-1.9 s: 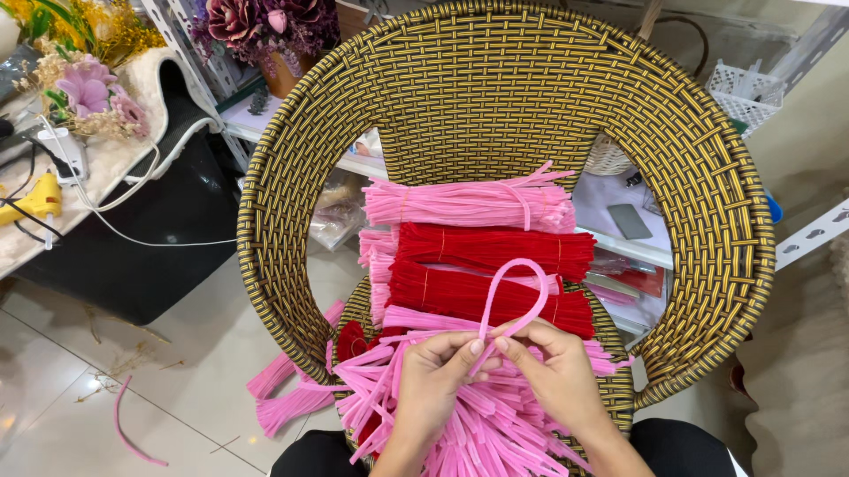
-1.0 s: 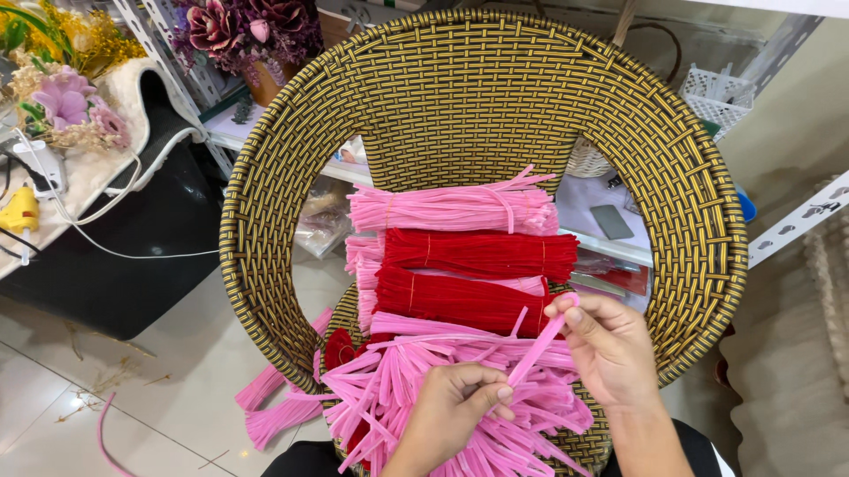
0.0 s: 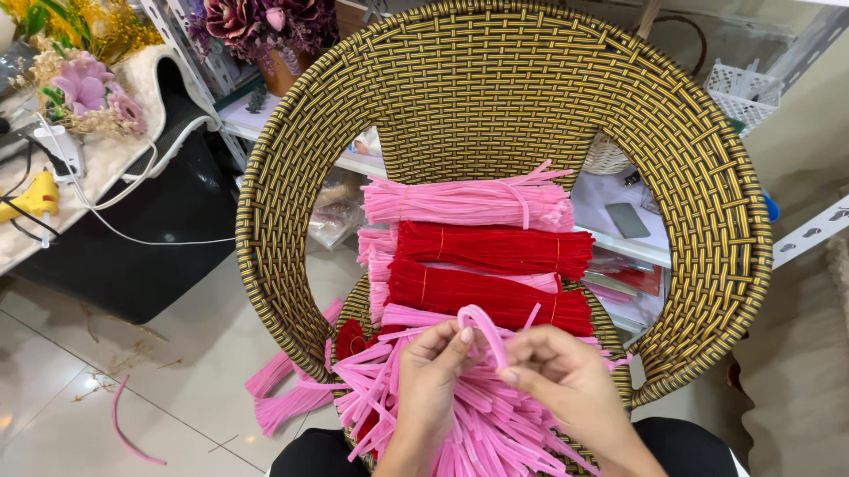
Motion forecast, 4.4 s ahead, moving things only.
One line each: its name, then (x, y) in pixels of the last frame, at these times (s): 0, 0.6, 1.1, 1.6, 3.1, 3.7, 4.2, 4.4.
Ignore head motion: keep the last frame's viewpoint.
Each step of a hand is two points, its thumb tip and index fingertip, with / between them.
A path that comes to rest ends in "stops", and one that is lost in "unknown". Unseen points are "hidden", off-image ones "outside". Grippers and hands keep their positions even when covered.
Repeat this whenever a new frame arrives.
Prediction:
pink pipe cleaner: (480, 321) (474, 341) (471, 353) (466, 354) (417, 341) (467, 371) stops
left hand: (469, 332)/(473, 326) (485, 345)/(484, 337) (480, 360)/(482, 333) (464, 337)/(472, 336) (445, 334)/(450, 326) (506, 376)/(512, 382) (507, 377)/(510, 380) (505, 379)/(507, 391)
right hand: (499, 376)/(503, 355) (488, 362)/(487, 359) (491, 361)/(487, 359) (472, 376)/(482, 369) (564, 303)/(560, 290) (518, 335)/(519, 326) (521, 329)/(519, 325) (522, 328)/(520, 323)

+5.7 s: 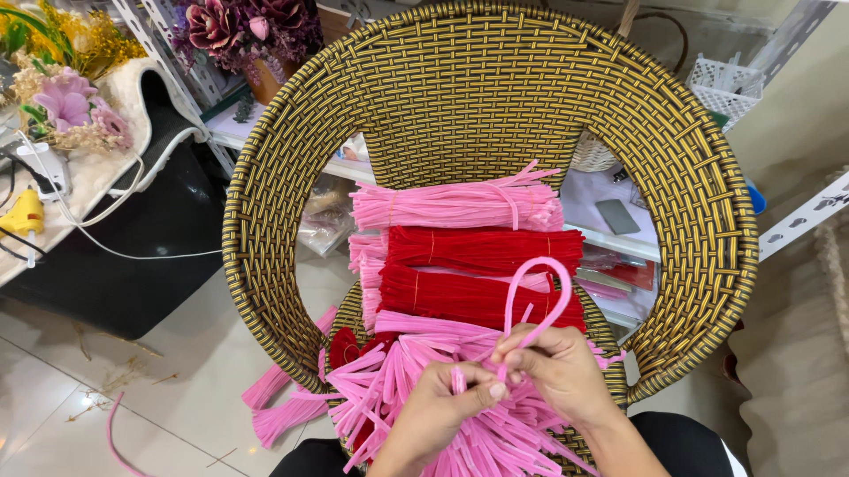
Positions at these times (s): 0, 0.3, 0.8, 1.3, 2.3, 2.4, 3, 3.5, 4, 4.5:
pink pipe cleaner: (458, 380) (471, 403) (476, 421) (450, 382) (444, 378) (448, 382) (468, 395) (437, 369) (465, 383) (401, 352)
pink pipe cleaner: (547, 262) (560, 331) (561, 373) (531, 330) (483, 323) (484, 326) (508, 362) (503, 363) (480, 380) hidden
left hand: (507, 392)/(512, 385) (522, 425)/(516, 427) (523, 449)/(520, 446) (502, 377)/(502, 385) (491, 372)/(497, 364) (489, 370)/(498, 368) (498, 383)/(502, 387) (483, 381)/(473, 334) (479, 393)/(499, 352) (416, 342)/(422, 324)
right hand: (503, 358)/(497, 355) (565, 328)/(559, 319) (591, 327)/(583, 312) (582, 382)/(580, 356) (486, 361)/(493, 363) (487, 363)/(491, 363) (512, 350)/(508, 340) (510, 369)/(504, 352) (471, 388)/(467, 378) (521, 327)/(511, 313)

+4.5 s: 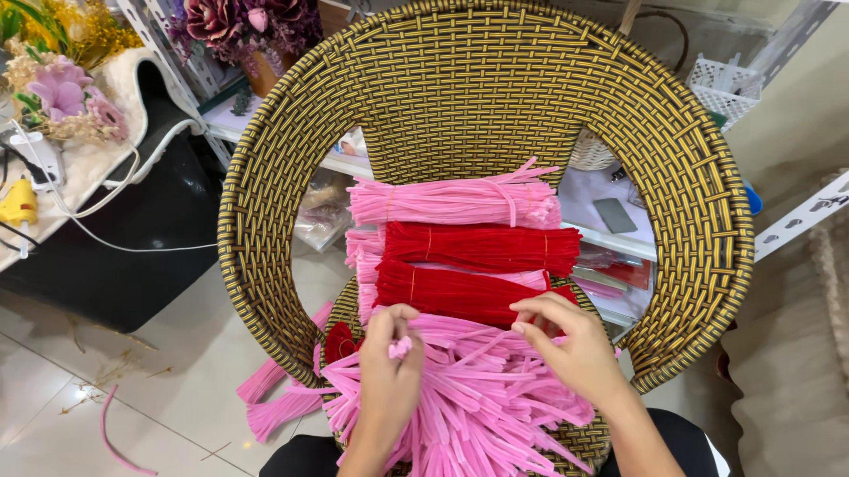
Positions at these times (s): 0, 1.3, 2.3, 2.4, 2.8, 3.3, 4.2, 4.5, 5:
pink pipe cleaner: (398, 348) (448, 341) (424, 330) (424, 331) (405, 321) (401, 336) (424, 342) (438, 346) (455, 363)
pink pipe cleaner: hidden (486, 331) (487, 292) (487, 293) (495, 293) (495, 297) (500, 243) (504, 253) (528, 263)
left hand: (413, 338)/(419, 320) (429, 348)/(450, 325) (401, 337)/(417, 322) (409, 339)/(415, 325) (382, 338)/(399, 317) (410, 331)/(414, 334) (468, 345)/(479, 345) (480, 348)/(486, 353) (501, 375)/(506, 377)
right hand: (519, 324)/(509, 310) (524, 326)/(513, 319) (552, 307)/(547, 296) (540, 311)/(535, 306) (588, 290)/(583, 281) (590, 293)/(586, 285) (489, 354)/(483, 351) (484, 353)/(479, 348) (502, 364)/(494, 357)

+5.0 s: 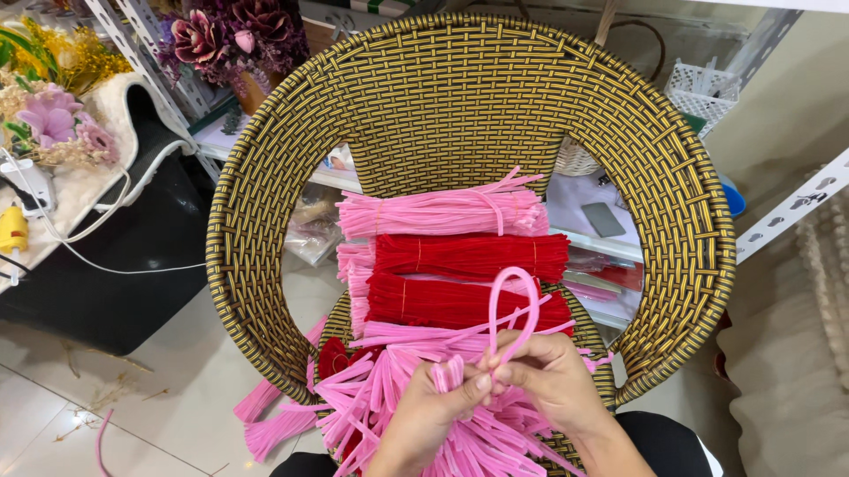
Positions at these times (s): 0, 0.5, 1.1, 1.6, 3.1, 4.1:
pink pipe cleaner: (447, 374) (475, 409) (480, 411) (438, 369) (415, 366) (393, 357)
pink pipe cleaner: (515, 272) (555, 358) (560, 359) (510, 337) (456, 345) (444, 361)
left hand: (492, 383)/(498, 386) (523, 418)/(486, 437) (519, 418)/(495, 435) (478, 362)/(487, 362) (472, 367)/(466, 337) (448, 354)/(446, 346)
right hand: (492, 373)/(484, 366) (586, 316)/(582, 307) (596, 318)/(593, 306) (557, 405)/(534, 388) (470, 373)/(467, 366) (452, 393)/(458, 389)

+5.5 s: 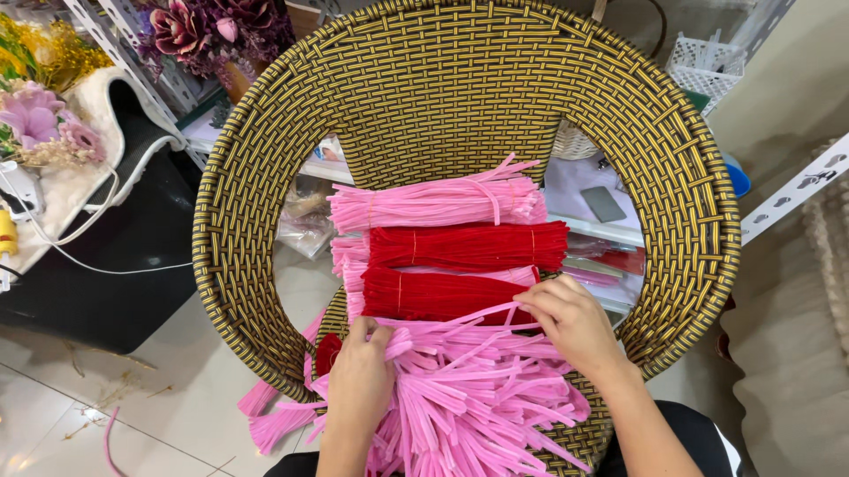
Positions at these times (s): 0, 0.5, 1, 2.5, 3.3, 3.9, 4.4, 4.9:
pink pipe cleaner: (397, 342) (375, 360) (425, 350) (442, 374) (456, 385) (420, 353) (406, 353) (410, 354)
pink pipe cleaner: (464, 318) (477, 294) (478, 248) (525, 322) (534, 345) (492, 310) (457, 332) (450, 342)
left hand: (379, 359)/(388, 334) (385, 347)/(395, 340) (463, 351)/(472, 361) (481, 383)/(481, 387) (495, 395)/(494, 409) (464, 353)/(468, 360) (454, 349)/(453, 347) (454, 349)/(465, 336)
right hand: (522, 310)/(515, 298) (568, 294)/(567, 285) (485, 335)/(481, 326) (530, 326)/(525, 316) (576, 297)/(573, 291) (524, 369)/(518, 353) (464, 367)/(462, 363) (461, 368)/(461, 361)

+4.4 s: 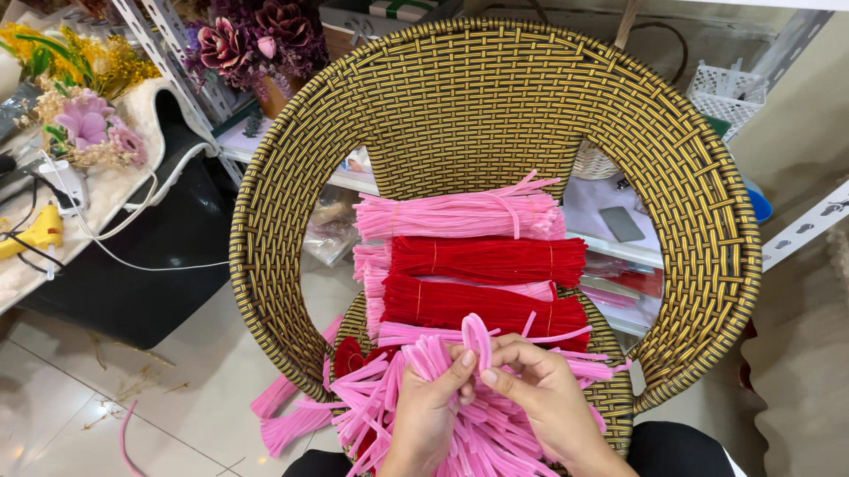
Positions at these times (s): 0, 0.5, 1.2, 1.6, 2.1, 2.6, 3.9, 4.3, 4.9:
pink pipe cleaner: (426, 356) (429, 358) (410, 358) (431, 356) (446, 372) (432, 360) (421, 355) (406, 345) (403, 339)
pink pipe cleaner: (476, 338) (469, 348) (455, 360) (464, 359) (474, 369) (475, 353) hidden hidden hidden
pink pipe cleaner: hidden hidden hidden hidden hidden hidden hidden (468, 329) (490, 305)
left hand: (473, 355)/(471, 353) (472, 355)/(483, 343) (457, 350)/(451, 346) (475, 362)/(472, 336) (486, 376)/(491, 357) (469, 354)/(473, 356) (410, 363)/(422, 366) (403, 344)/(415, 319) (390, 338)/(403, 315)
right hand: (482, 372)/(481, 368) (479, 373)/(480, 367) (471, 382)/(470, 383) (474, 378)/(472, 375) (477, 382)/(470, 352) (489, 369)/(483, 357) (517, 331)/(510, 319) (517, 328)/(517, 326) (582, 308)/(574, 299)

